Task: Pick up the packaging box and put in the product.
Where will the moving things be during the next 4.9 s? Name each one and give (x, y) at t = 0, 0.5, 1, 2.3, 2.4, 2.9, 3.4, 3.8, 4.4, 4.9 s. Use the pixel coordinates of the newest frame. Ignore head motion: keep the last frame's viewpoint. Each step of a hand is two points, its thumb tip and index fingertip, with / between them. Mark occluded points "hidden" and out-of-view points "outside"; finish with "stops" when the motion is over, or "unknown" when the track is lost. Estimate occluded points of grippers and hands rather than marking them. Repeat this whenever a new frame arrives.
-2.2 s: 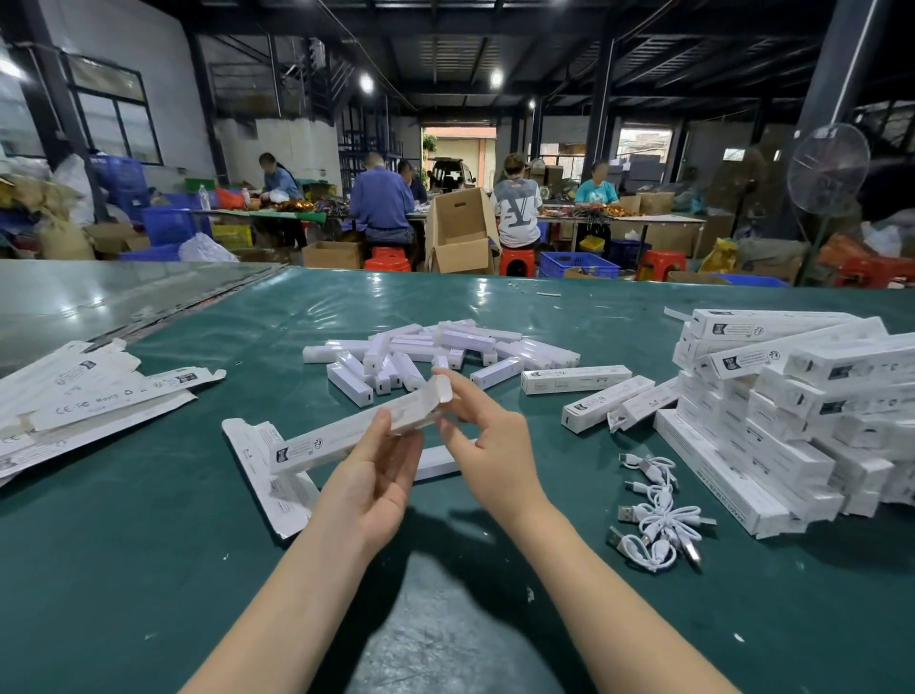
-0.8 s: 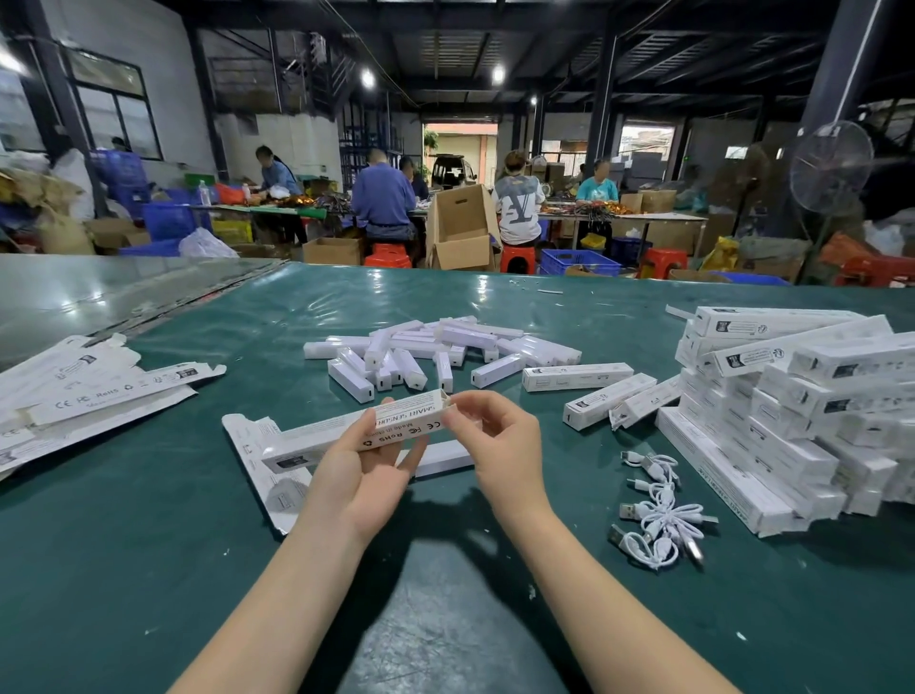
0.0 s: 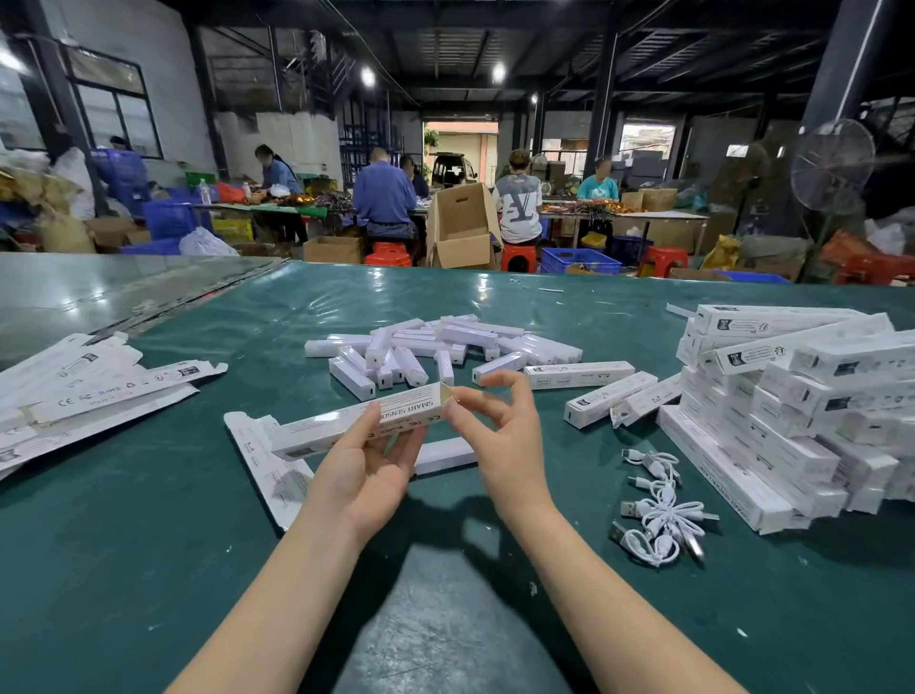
white lamp packaging box: (357, 422) (359, 424) (358, 418) (347, 426) (350, 420) (586, 250) (793, 320) stops
white lamp packaging box: (272, 472) (272, 472) (272, 472) (272, 472) (272, 472) (272, 472) (272, 472) (309, 459) (502, 413) (538, 415)
left hand: (387, 400)/(406, 394) (394, 405)/(407, 400) (398, 406)/(399, 397) (390, 401)/(390, 390) (391, 397)/(392, 383) (380, 374)/(403, 389) (373, 382)/(395, 404) (334, 473)/(312, 429) (468, 470)/(469, 428) (441, 434)/(450, 428)
right hand: (446, 403)/(464, 386) (450, 407)/(450, 408) (445, 408)/(446, 403) (432, 411)/(434, 377) (426, 413)/(433, 375) (583, 329)/(568, 333) (714, 348)/(703, 343) (592, 346)/(600, 340) (466, 427)/(445, 433) (515, 421)/(494, 391)

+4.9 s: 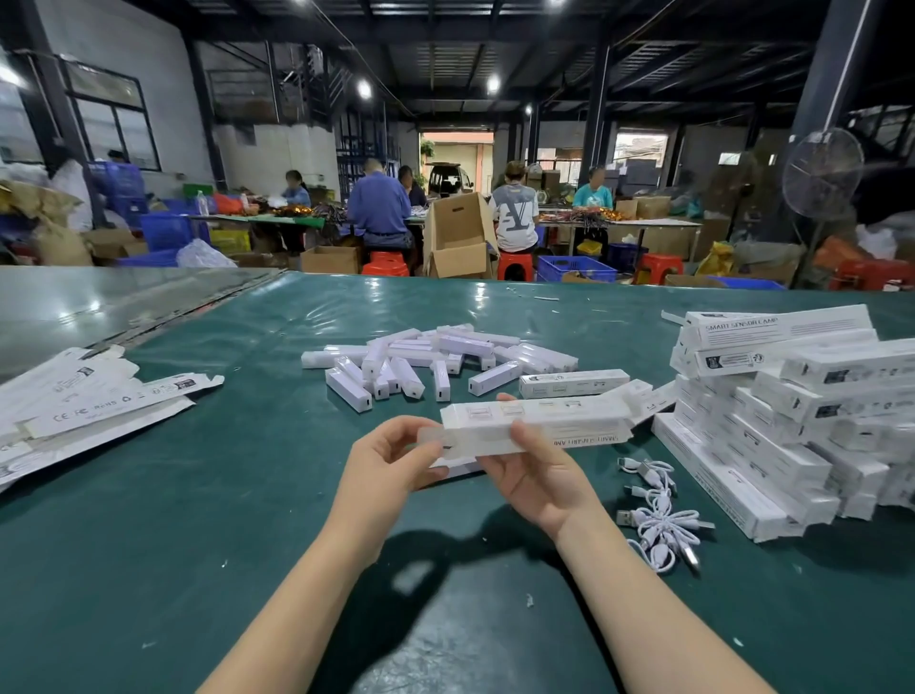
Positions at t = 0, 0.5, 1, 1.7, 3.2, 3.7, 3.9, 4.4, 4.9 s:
white lamp packaging box: (532, 425) (517, 425) (519, 430) (517, 434) (515, 435) (520, 428) (519, 425) (331, 391) (366, 439)
white bar sensor lamp: (440, 379) (440, 379) (440, 379) (440, 379) (440, 379) (440, 379) (440, 379) (439, 377) (492, 387)
left hand: (437, 445)/(446, 438) (441, 458)/(445, 462) (437, 437)/(434, 428) (413, 458)/(439, 447) (409, 417)/(412, 422) (410, 411)/(425, 403) (432, 415)/(418, 394) (276, 415)/(286, 420) (324, 415)/(335, 419)
right hand: (510, 432)/(489, 401) (496, 411)/(477, 422) (495, 433)/(460, 421) (488, 437)/(457, 421) (466, 444)/(458, 405) (460, 417)/(460, 398) (442, 415)/(450, 396) (409, 402)/(431, 387) (495, 379)/(519, 348)

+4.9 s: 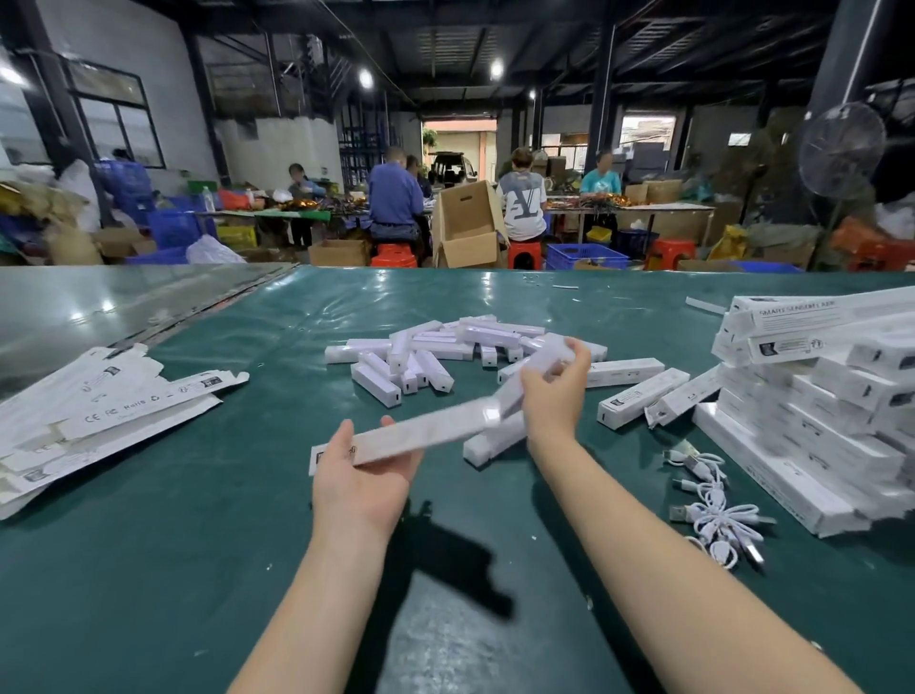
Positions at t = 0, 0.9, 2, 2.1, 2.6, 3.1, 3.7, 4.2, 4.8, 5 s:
white lamp packaging box: (407, 435) (386, 467) (367, 419) (367, 420) (387, 424) (389, 428) (419, 446) (412, 441) (396, 421) (400, 427)
white bar sensor lamp: (526, 379) (514, 516) (511, 473) (509, 473) (504, 460) (502, 459) hidden hidden hidden hidden
coiled white USB cable: (713, 551) (713, 551) (713, 551) (713, 551) (713, 551) (713, 551) (713, 551) (708, 556) (564, 460) (556, 470)
coiled white USB cable: (721, 519) (721, 519) (721, 519) (721, 519) (721, 519) (721, 519) (721, 519) (751, 543) (579, 469) (580, 477)
left hand: (360, 411)/(373, 415) (364, 398)/(385, 432) (386, 395)/(380, 401) (392, 397)/(382, 406) (402, 400)/(396, 413) (426, 398)/(427, 421) (430, 399)/(462, 431) (408, 406)/(442, 427) (424, 404)/(423, 413) (427, 412)/(426, 420)
right hand: (531, 370)/(555, 338) (506, 516)/(465, 494) (495, 457)/(486, 441) (492, 456)/(488, 437) (498, 452)/(516, 443) (480, 410)/(498, 451) (474, 457)/(492, 459) (715, 577)/(695, 526) (548, 454)/(547, 441) (551, 456)/(534, 450)

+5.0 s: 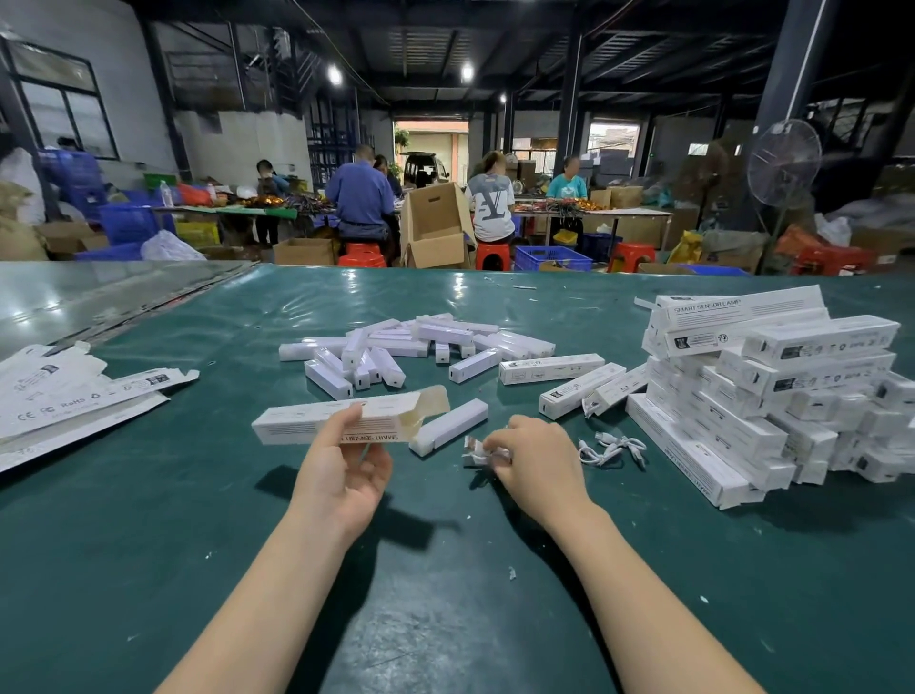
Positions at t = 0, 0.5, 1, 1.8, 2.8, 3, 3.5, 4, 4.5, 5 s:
white lamp packaging box: (342, 419) (350, 432) (357, 426) (373, 422) (366, 415) (371, 412) (369, 423) (376, 417) (352, 413) (296, 412)
coiled white USB cable: (486, 455) (462, 490) (539, 360) (455, 371) (462, 394) (446, 384) hidden hidden hidden hidden
left hand: (369, 405)/(367, 412) (371, 415)/(370, 423) (377, 411)/(387, 411) (393, 404)/(402, 399) (394, 408)/(409, 398) (392, 405)/(410, 394) (395, 409)/(407, 400) (406, 416)/(421, 401) (381, 399)/(403, 394) (354, 385)/(364, 410)
right hand: (490, 444)/(476, 440) (452, 486)/(449, 488) (527, 357)/(533, 332) (457, 374)/(460, 362) (447, 403)/(439, 404) (436, 397)/(447, 365) (438, 400)/(426, 397) (444, 394)/(437, 340) (415, 413)/(421, 380) (401, 419)/(404, 450)

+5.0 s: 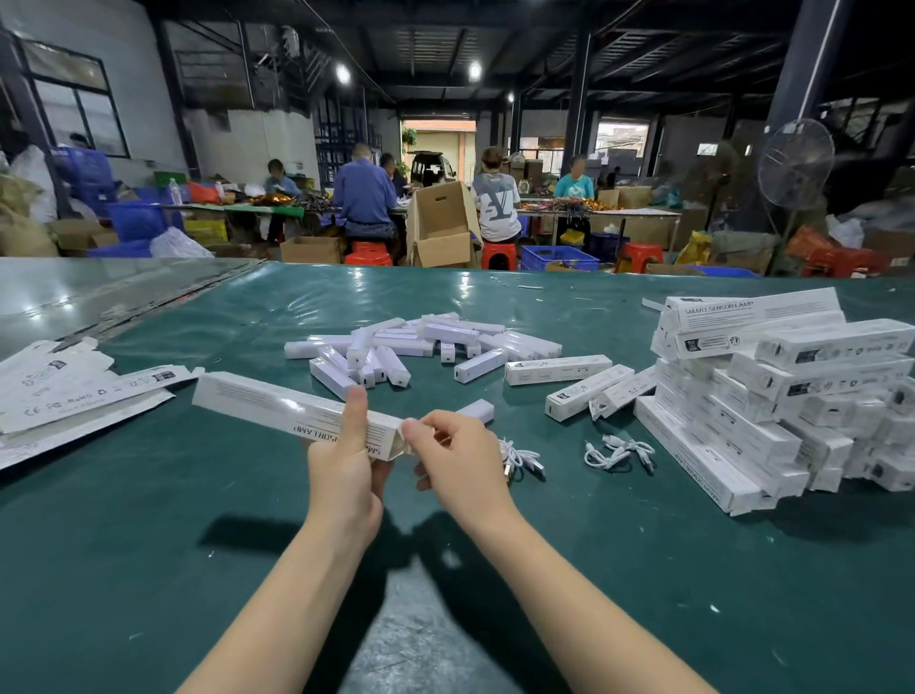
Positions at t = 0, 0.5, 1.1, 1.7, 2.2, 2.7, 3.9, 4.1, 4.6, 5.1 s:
white lamp packaging box: (300, 412) (306, 409) (311, 401) (334, 395) (352, 404) (318, 393) (781, 317) stops
white lamp packaging box: (100, 399) (100, 399) (100, 399) (100, 399) (100, 399) (100, 399) (100, 399) (100, 399) (100, 394) (324, 350)
left hand: (359, 385)/(369, 410) (347, 382)/(365, 399) (354, 385)/(348, 390) (395, 400)/(397, 397) (406, 406)/(411, 406) (401, 410)/(380, 396) (395, 414)/(379, 405) (292, 405)/(260, 388) (123, 426)/(41, 392) (278, 399)/(296, 398)
right hand: (406, 420)/(408, 451) (408, 468)/(404, 454) (400, 449)/(413, 455) (417, 418)/(426, 416) (434, 433)/(450, 422) (426, 448)/(420, 421) (660, 356)/(664, 336) (553, 417)/(553, 414) (491, 480)/(479, 488) (466, 460)/(460, 455)

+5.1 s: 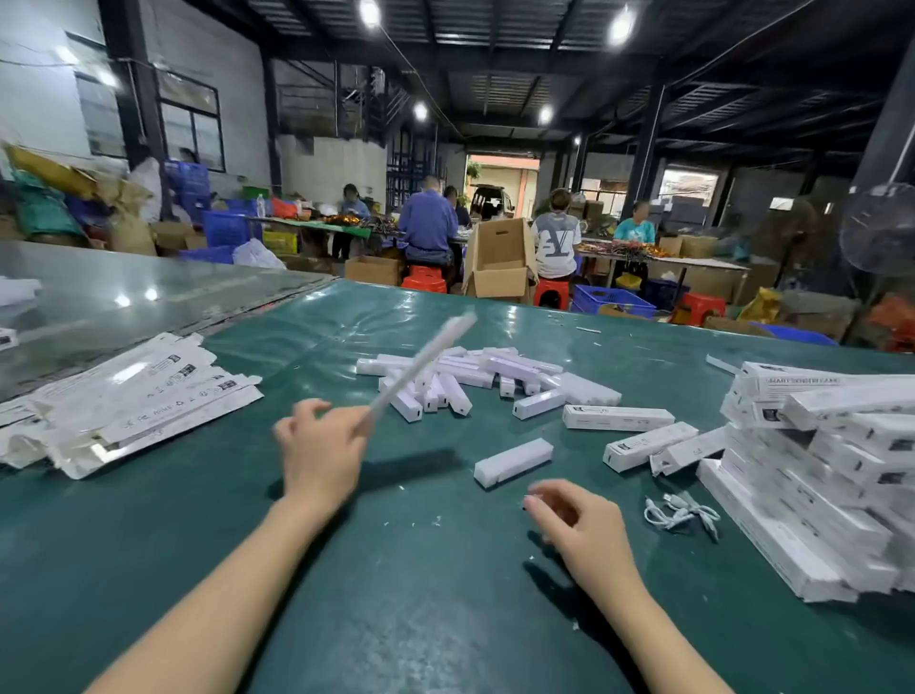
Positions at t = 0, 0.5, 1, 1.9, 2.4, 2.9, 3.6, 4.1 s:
white lamp packaging box: (407, 375) (637, 482) (631, 485) (648, 487) (638, 489) (639, 493) (506, 441) (426, 392)
white bar sensor lamp: (513, 462) (513, 462) (513, 462) (513, 462) (513, 462) (513, 462) (501, 469) (529, 454)
left hand: (357, 414)/(371, 414) (517, 496)/(514, 475) (538, 498)/(523, 481) (552, 501)/(532, 497) (545, 504)/(556, 510) (551, 492)/(566, 487) (412, 435)/(409, 440) (384, 420)/(404, 429)
right hand: (526, 498)/(521, 492) (576, 464)/(564, 458) (563, 478)/(556, 472) (579, 467)/(556, 468) (585, 457)/(552, 462) (586, 452)/(566, 463) (516, 485)/(487, 463) (546, 434)/(543, 415)

